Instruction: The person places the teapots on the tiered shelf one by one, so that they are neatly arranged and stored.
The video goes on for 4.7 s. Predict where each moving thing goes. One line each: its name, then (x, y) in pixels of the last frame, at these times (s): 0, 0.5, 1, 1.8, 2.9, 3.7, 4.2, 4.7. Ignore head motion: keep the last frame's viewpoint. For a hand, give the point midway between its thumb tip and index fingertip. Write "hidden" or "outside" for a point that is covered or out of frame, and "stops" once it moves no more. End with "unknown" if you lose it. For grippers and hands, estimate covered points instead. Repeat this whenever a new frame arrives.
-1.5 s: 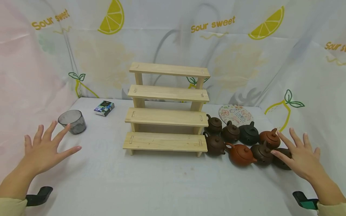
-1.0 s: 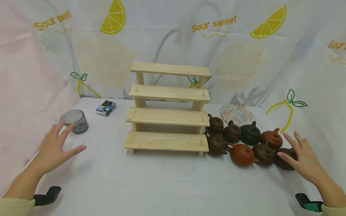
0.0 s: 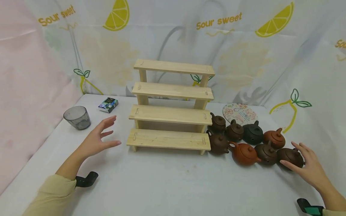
round dark brown clay teapot: (290, 159) (290, 159) (290, 159) (293, 156) (269, 132) (241, 121) (226, 114) (212, 106)
left hand: (115, 129) (127, 129) stops
right hand: (286, 151) (283, 154) (284, 155) (288, 154) (265, 132) (236, 121) (221, 114) (207, 106)

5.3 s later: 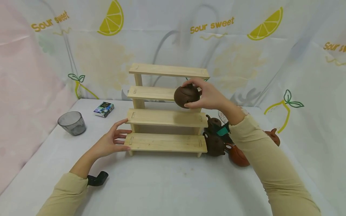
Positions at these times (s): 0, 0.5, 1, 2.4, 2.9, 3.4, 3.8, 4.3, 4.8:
round dark brown clay teapot: (187, 96) (168, 85) (155, 69) (148, 61) stops
right hand: (181, 96) (162, 83) (148, 65) (145, 60) (159, 65) (181, 76) (201, 84) (218, 96) (233, 111)

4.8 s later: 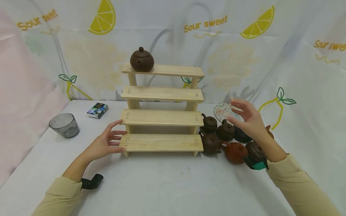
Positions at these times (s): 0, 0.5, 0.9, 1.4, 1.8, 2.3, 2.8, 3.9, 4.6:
dark brown teapot with ornate knob: (256, 152) (256, 152) (256, 152) (256, 152) (256, 152) (256, 152) (256, 151) (261, 147) (252, 134)
right hand: (228, 110) (241, 120) (248, 127) (258, 138) (260, 145) (257, 148) (253, 147) (259, 142) (249, 129)

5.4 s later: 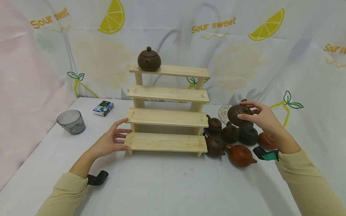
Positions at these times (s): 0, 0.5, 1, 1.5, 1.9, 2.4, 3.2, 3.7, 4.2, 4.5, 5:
dark brown teapot with ornate knob: (240, 115) (228, 104) (213, 92) (201, 75) (195, 67) (190, 65) stops
right hand: (237, 109) (225, 98) (210, 86) (198, 69) (191, 60) (186, 58) (193, 59) (204, 71) (220, 84) (226, 93) (233, 112)

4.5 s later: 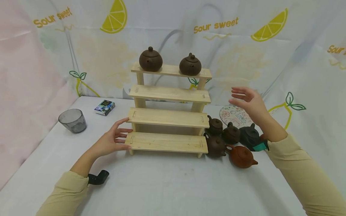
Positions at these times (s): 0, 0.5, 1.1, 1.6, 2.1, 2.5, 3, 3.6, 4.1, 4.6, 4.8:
orange-red clay teapot: (241, 157) (241, 157) (241, 157) (241, 157) (241, 158) (241, 161) (239, 161) (241, 158) (236, 146) (220, 132) (214, 126)
right hand: (228, 93) (234, 113) (241, 131) (242, 148) (241, 157) (242, 158) (238, 157) (239, 155) (235, 143) (219, 128) (212, 122)

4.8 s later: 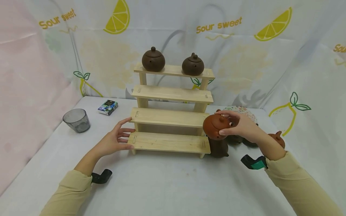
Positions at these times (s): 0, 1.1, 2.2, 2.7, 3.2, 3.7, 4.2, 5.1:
orange-red clay teapot: (216, 127) (178, 99) (151, 88) stops
right hand: (215, 123) (176, 94) (147, 83) (150, 81) (161, 86) (176, 94) (190, 104) (210, 125)

